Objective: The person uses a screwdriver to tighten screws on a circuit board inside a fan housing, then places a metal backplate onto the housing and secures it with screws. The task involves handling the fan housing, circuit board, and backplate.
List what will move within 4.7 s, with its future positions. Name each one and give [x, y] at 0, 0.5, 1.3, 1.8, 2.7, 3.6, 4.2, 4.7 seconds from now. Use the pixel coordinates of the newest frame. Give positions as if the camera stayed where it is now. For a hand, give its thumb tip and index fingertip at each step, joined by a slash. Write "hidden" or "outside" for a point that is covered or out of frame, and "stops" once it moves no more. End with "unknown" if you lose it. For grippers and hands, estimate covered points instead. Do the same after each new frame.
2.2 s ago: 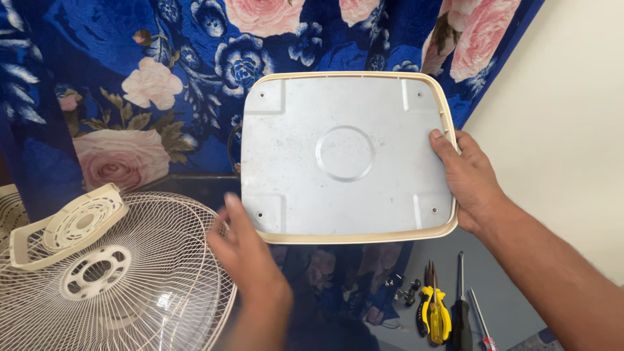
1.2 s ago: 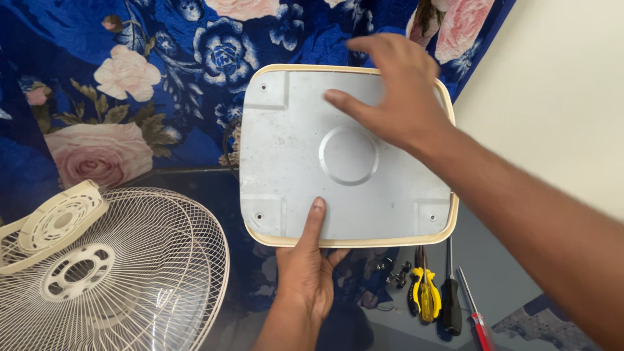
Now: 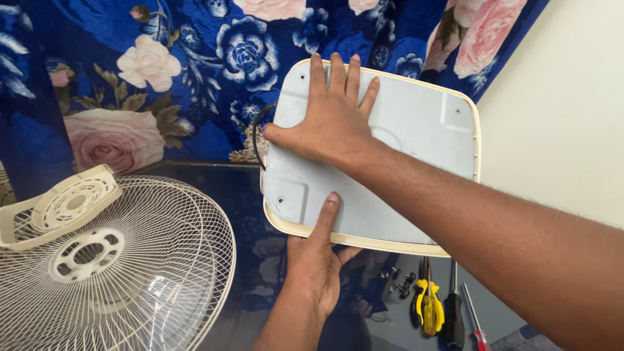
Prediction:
cream plastic fan base housing: [371, 159] [370, 156] [371, 160] [371, 157] [358, 156] [365, 158] stops
left hand: [336, 193]/[329, 199] [335, 193]/[323, 193] [333, 195]/[322, 198] [333, 192]/[321, 198] [323, 195]/[312, 205] [317, 200]/[316, 196] [327, 212]/[318, 208] [329, 205]/[323, 202]
right hand: [271, 137]/[320, 57] [270, 140]/[299, 64] [472, 115]/[469, 116] [492, 156]/[482, 156] [469, 141]/[466, 147] [468, 140]/[471, 152] [463, 122]/[466, 138] [467, 132]/[502, 125]

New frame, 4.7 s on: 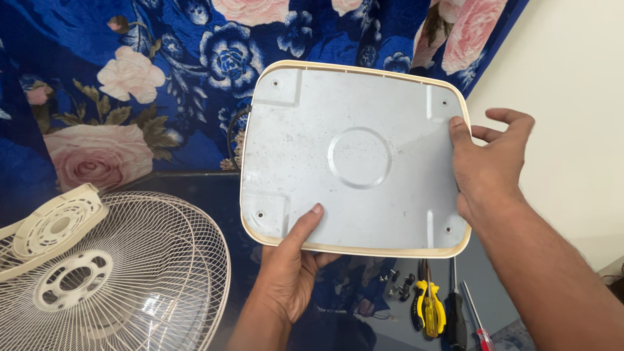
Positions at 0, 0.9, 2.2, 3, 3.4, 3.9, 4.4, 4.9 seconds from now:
cream plastic fan base housing: [356, 160] [345, 163] [359, 147] [353, 153] [352, 159] stops
gray metal backplate: [359, 158] [344, 159] [353, 143] [351, 150] [351, 156] stops
black rubber foot with screw: hidden hidden hidden [472, 194] [457, 110] [443, 102] [436, 98] [431, 101]
left hand: [318, 209]/[314, 205] [301, 211]/[293, 208] [312, 194]/[302, 191] [314, 203]/[303, 190] [316, 210]/[305, 204] [314, 211]/[307, 208] [310, 207]/[301, 205] [308, 205]/[301, 205]
right hand: [454, 126]/[489, 117] [427, 106]/[434, 126] [395, 280]/[391, 272] [474, 197]/[475, 188] [458, 117]/[457, 111] [442, 101]/[440, 101] [437, 102]/[440, 93] [429, 107]/[437, 99]

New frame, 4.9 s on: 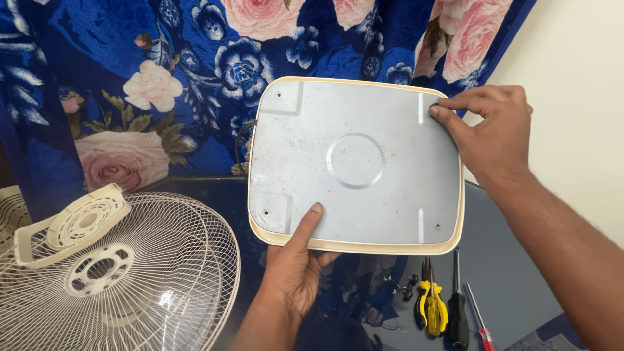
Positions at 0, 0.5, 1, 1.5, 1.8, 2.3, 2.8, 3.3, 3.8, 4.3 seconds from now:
black rubber foot with screw: [436, 109] [451, 109] [432, 102] [429, 100] [429, 98] [425, 100] [424, 101] [427, 98] stops
right hand: [434, 115]/[441, 106] [439, 108]/[452, 113] [444, 109]/[437, 98] [430, 107]/[438, 104] [428, 101]/[431, 107] [425, 103]/[428, 98] [431, 107]/[431, 101] [428, 101]/[437, 107] [426, 100]/[440, 89] [435, 100]/[432, 93]

